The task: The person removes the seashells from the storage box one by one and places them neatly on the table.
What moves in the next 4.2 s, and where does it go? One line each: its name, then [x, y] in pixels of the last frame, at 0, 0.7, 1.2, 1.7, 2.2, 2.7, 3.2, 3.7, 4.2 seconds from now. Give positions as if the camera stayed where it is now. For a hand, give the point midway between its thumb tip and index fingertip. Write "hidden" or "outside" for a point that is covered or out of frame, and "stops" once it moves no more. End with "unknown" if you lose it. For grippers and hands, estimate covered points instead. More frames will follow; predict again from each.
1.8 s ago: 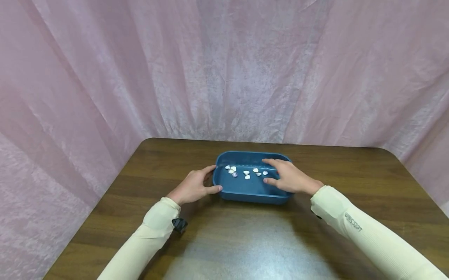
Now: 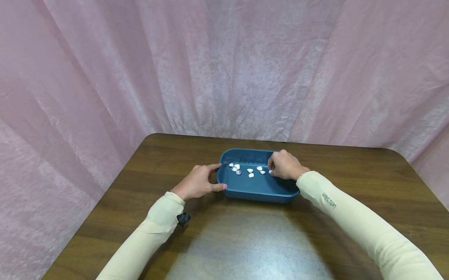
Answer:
small white seashell: [270, 172] [268, 176] [263, 188] [253, 201] [241, 211] [232, 218] stops
right hand: [268, 172] [266, 176] [260, 188] [250, 200] [238, 211] [230, 217] [228, 217] [231, 208] [244, 183]

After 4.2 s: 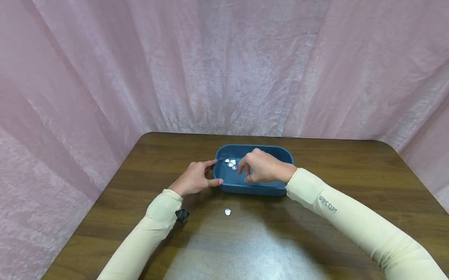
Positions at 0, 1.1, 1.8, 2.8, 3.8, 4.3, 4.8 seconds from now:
small white seashell: [255, 163] [255, 163] hidden hidden [247, 175] [247, 191] [242, 208]
right hand: [240, 178] [252, 161] [251, 160] [245, 162] [243, 176] [245, 192] [240, 208]

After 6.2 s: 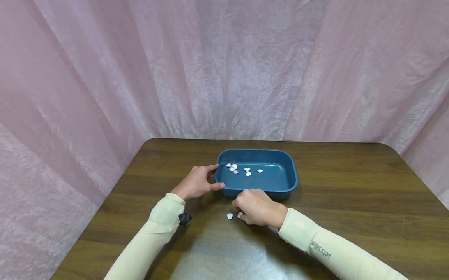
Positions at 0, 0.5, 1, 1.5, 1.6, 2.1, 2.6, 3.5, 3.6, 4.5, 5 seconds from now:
small white seashell: [247, 170] [247, 170] [247, 170] [247, 170] [247, 170] [247, 170] [247, 170] [246, 170] [246, 170] [246, 170] [249, 185]
right hand: [238, 213] [240, 208] [244, 190] [248, 167] [248, 166] [248, 166] [245, 170] [245, 169] [244, 169] [245, 170] [247, 187]

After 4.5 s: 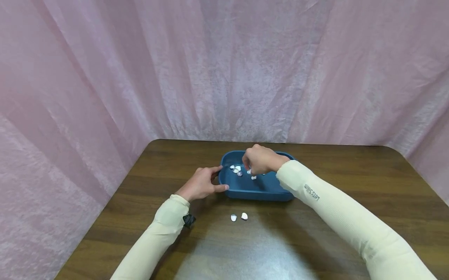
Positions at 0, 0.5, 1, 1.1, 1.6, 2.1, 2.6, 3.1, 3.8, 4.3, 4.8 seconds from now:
small white seashell: [249, 172] [252, 187] [252, 202] [253, 206] [255, 214] stops
right hand: [248, 172] [251, 189] [251, 204] [252, 207] [254, 214] [253, 215] [252, 217] [252, 217] [256, 205] [255, 185] [255, 172]

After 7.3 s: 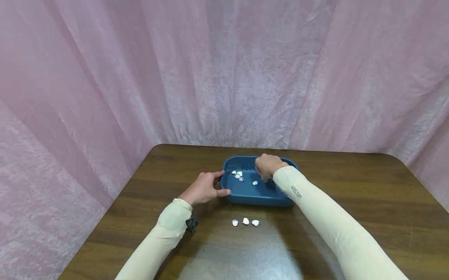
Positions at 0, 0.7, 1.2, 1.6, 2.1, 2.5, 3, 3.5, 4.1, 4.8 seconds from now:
small white seashell: [265, 180] [261, 169] [261, 176] [260, 191] [267, 208] [269, 217] [268, 222] stops
right hand: [263, 178] [260, 169] [258, 177] [257, 192] [265, 209] [268, 218] [269, 222] [268, 223] [268, 222] [261, 202]

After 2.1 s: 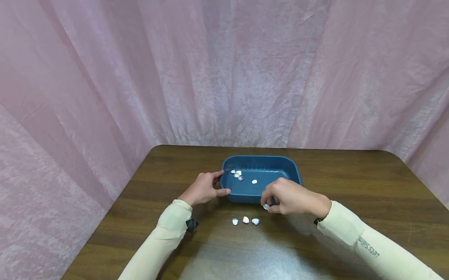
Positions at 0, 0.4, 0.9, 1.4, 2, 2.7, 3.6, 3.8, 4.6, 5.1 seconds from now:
small white seashell: [267, 207] [269, 216] [268, 220] stops
right hand: [264, 208] [268, 217] [269, 220] [267, 221] [267, 221] [260, 200] [252, 177] [252, 179] stops

